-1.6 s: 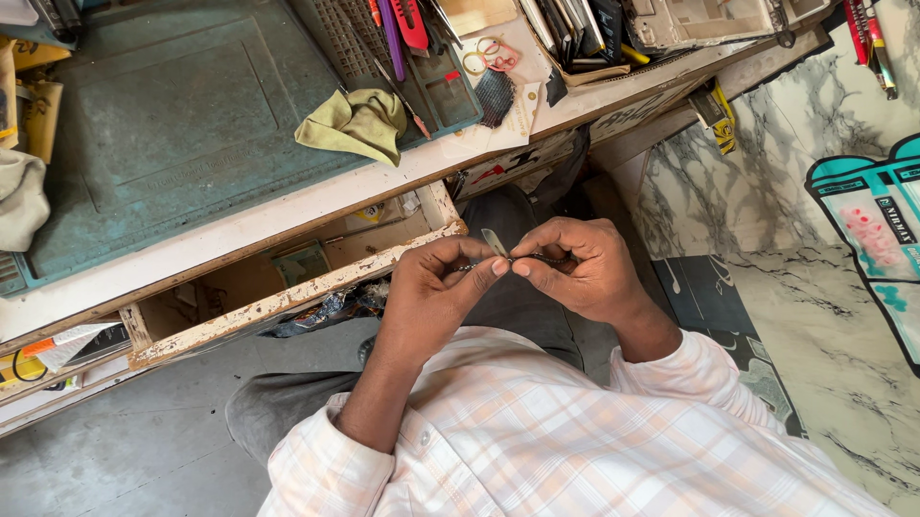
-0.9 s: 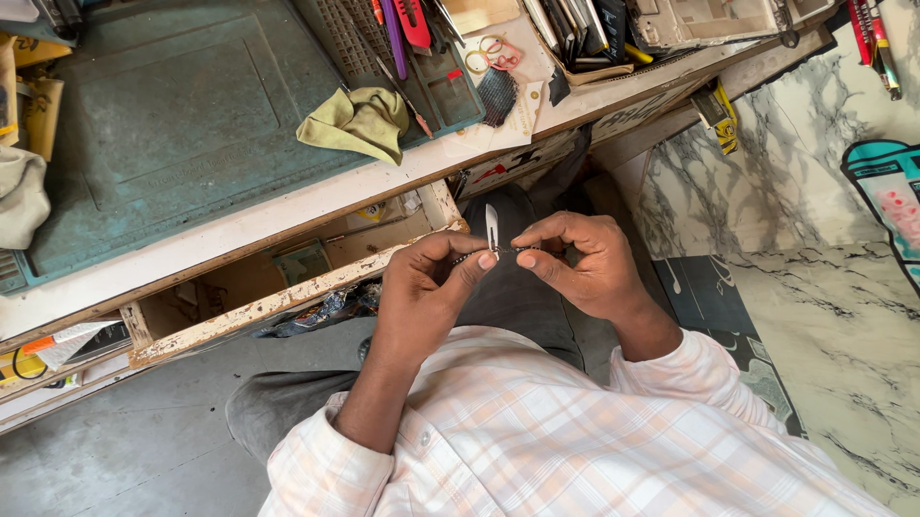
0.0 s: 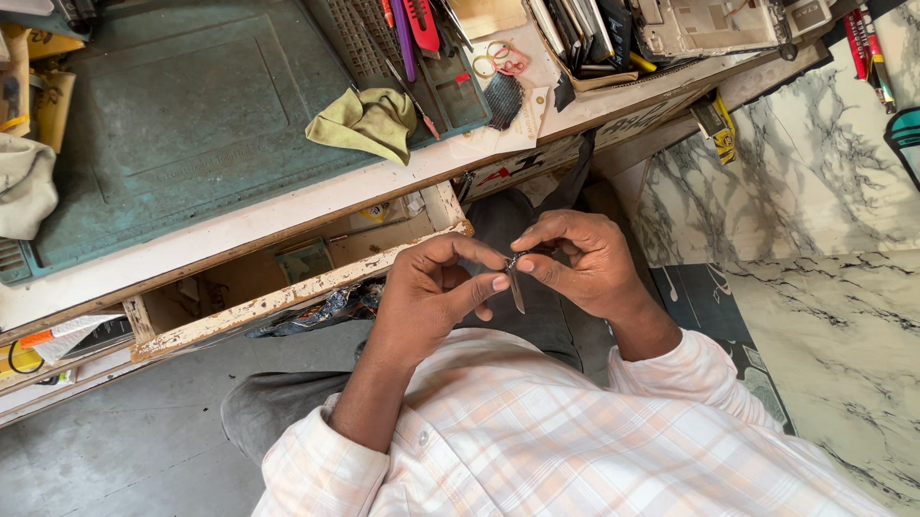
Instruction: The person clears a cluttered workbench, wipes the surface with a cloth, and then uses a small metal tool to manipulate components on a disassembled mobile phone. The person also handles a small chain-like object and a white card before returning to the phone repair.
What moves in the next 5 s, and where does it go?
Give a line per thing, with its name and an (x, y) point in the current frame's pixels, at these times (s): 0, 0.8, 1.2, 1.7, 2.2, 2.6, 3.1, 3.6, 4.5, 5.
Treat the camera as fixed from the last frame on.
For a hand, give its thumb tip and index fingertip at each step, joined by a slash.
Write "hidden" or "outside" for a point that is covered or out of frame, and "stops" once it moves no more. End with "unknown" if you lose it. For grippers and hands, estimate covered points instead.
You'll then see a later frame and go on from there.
ball chain with small metal blade: (512, 269) (510, 270) (509, 273) (487, 242) (474, 241) (467, 232) (448, 226) (434, 228) (458, 237) (454, 240)
left hand: (502, 281)/(497, 265) (496, 279)/(496, 270) (495, 282)/(492, 276) (475, 248)/(474, 253) (465, 242)/(465, 247) (453, 236)/(453, 246) (428, 227)/(429, 234) (410, 227)/(415, 231) (444, 236)/(437, 240) (437, 237)/(431, 243)
right hand: (524, 267)/(524, 249) (518, 263)/(520, 245) (514, 262)/(518, 251) (508, 286)/(500, 269) (497, 280)/(480, 257) (501, 277)/(494, 257) (507, 264)/(511, 242) (505, 276)/(504, 262) (484, 262)/(487, 236) (486, 257)/(497, 234)

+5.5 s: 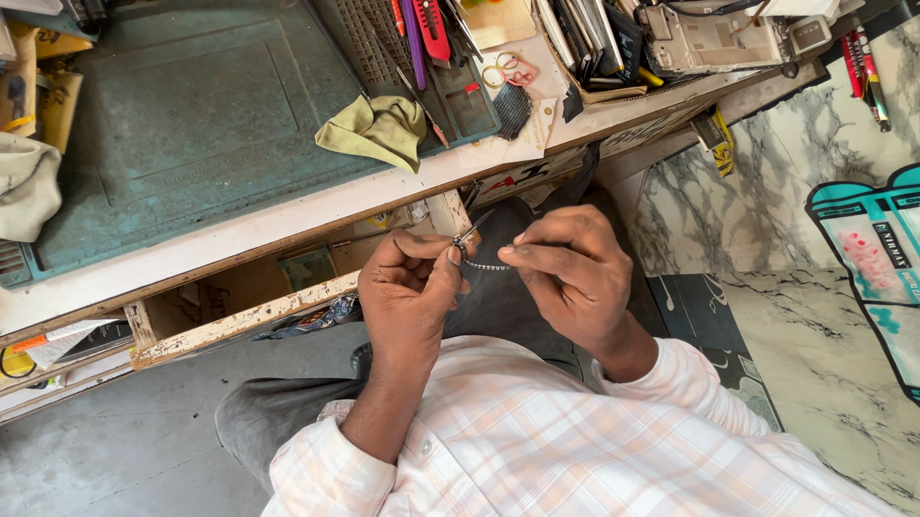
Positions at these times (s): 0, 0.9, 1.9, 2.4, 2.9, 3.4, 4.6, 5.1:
ball chain with small metal blade: (466, 248) (483, 264) (478, 263) (481, 263) (485, 261) stops
left hand: (454, 251)/(446, 257) (473, 264)/(463, 267) (469, 268)/(462, 271) (472, 267)/(468, 268) (474, 269)/(472, 266) (471, 269)/(474, 269) (475, 267)/(482, 269) (477, 263)/(483, 281)
right hand: (508, 254)/(507, 249) (498, 275)/(516, 261) (486, 276)/(489, 275) (488, 277)/(493, 270) (491, 271)/(487, 255) (524, 273)/(496, 236) (501, 277)/(506, 275) (505, 266)/(500, 260)

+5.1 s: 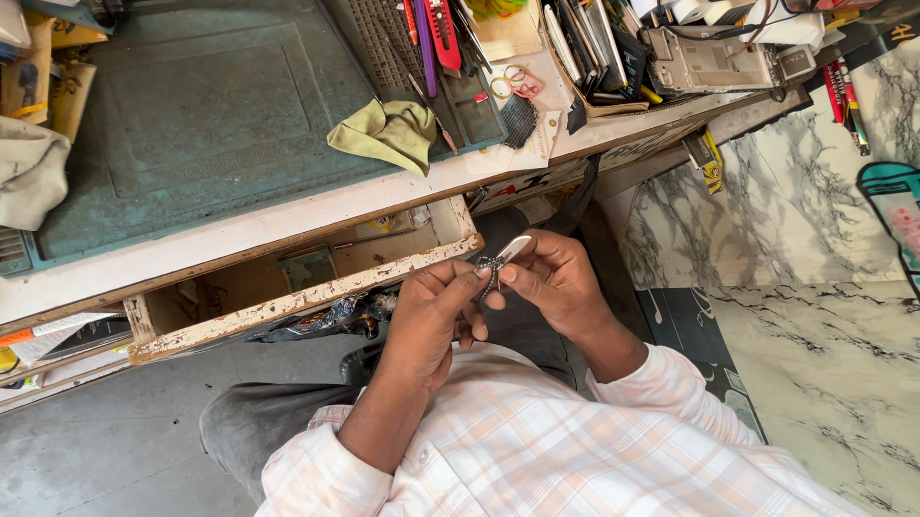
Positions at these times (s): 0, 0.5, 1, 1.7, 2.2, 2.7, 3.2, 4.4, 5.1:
ball chain with small metal blade: (494, 264) (498, 262) (497, 260) (494, 262) (498, 265) (492, 261) (491, 263) (532, 312) (524, 300)
left hand: (482, 267)/(486, 286) (485, 269)/(490, 279) (484, 267)/(487, 278) (481, 267)/(485, 279) (489, 273)/(491, 285) (482, 271)/(484, 279) (482, 272)/(486, 279) (521, 315)/(514, 322) (509, 302)/(508, 299)
right hand: (508, 272)/(502, 265) (507, 272)/(501, 258) (504, 274)/(500, 266) (514, 274)/(497, 267) (512, 272)/(502, 274) (503, 272)/(509, 273) (498, 271)/(502, 266) (507, 282)/(503, 275) (531, 315)/(513, 270)

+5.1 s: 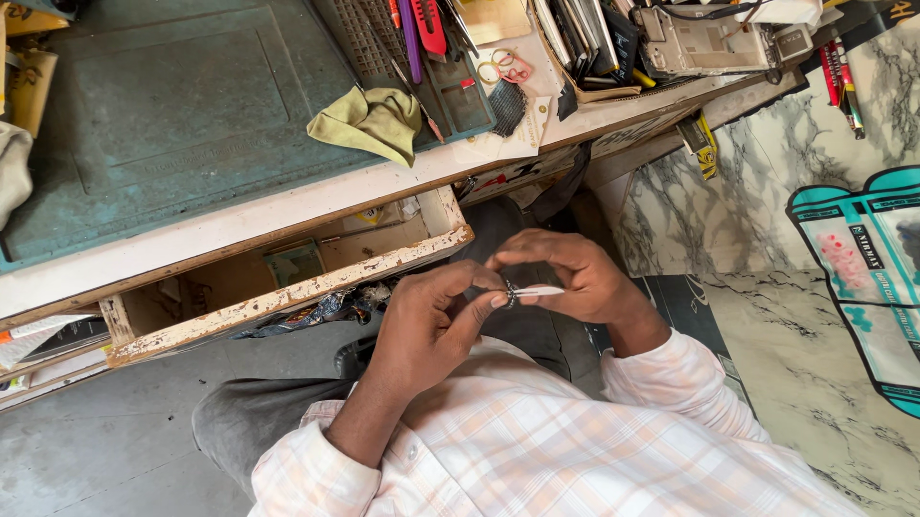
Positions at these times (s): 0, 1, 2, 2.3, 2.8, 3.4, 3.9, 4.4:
ball chain with small metal blade: (515, 293) (510, 273) (498, 262) (497, 270) (493, 272) (508, 272) (599, 195) hidden
left hand: (499, 296)/(499, 293) (491, 283)/(486, 277) (462, 270)/(461, 274) (486, 283)/(484, 271) (492, 287)/(493, 279) (484, 277)/(485, 275) (476, 282)/(478, 262) (391, 311)/(395, 296)
right hand: (523, 308)/(503, 262) (544, 267)/(545, 261) (550, 256)/(552, 254) (532, 261)/(531, 257) (507, 277)/(507, 265) (521, 273)/(524, 268) (608, 201)/(611, 187) (612, 177)/(618, 163)

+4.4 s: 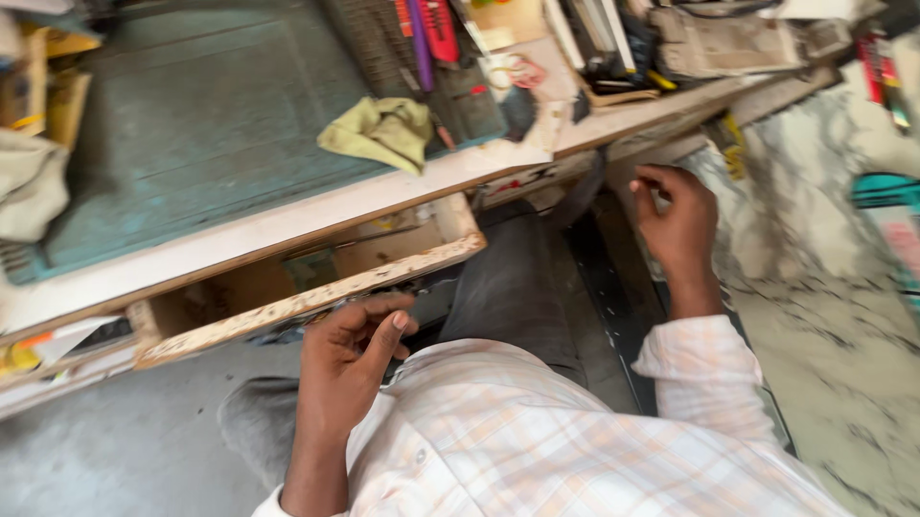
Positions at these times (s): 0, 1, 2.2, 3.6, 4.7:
worn wooden drawer: (308, 281) (286, 263) (300, 251) stops
olive green cloth: (378, 132) (378, 132) outside outside outside
left hand: (402, 317)/(407, 301) (331, 250)/(344, 251) outside (278, 161)/(196, 102) (190, 185)/(185, 125)
right hand: (630, 180)/(636, 166) (431, 225)/(429, 213) (447, 251)/(444, 236) outside (519, 53)/(511, 38)

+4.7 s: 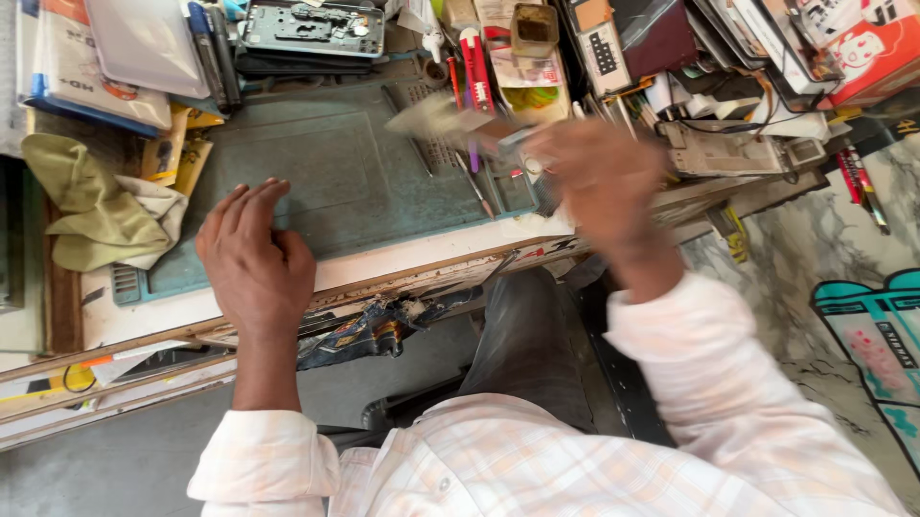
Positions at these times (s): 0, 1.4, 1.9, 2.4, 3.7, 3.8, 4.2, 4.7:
pink-backed phone display panel: (453, 124) (354, 195) stops
metal tweezers: hidden (605, 135) (504, 193) (491, 204) (469, 233) (466, 235) (459, 244) (460, 243)
left hand: (273, 233)/(280, 186) (295, 227)/(277, 173) (300, 226)/(285, 178) (309, 221)/(288, 189) (309, 215)/(298, 202) stops
right hand: (556, 150)/(551, 139) (577, 116)/(587, 121) (485, 199)/(497, 189) (453, 217)/(457, 199) (435, 226)/(445, 220) (435, 229)/(444, 221) (428, 233)/(442, 229) (430, 235)/(443, 227)

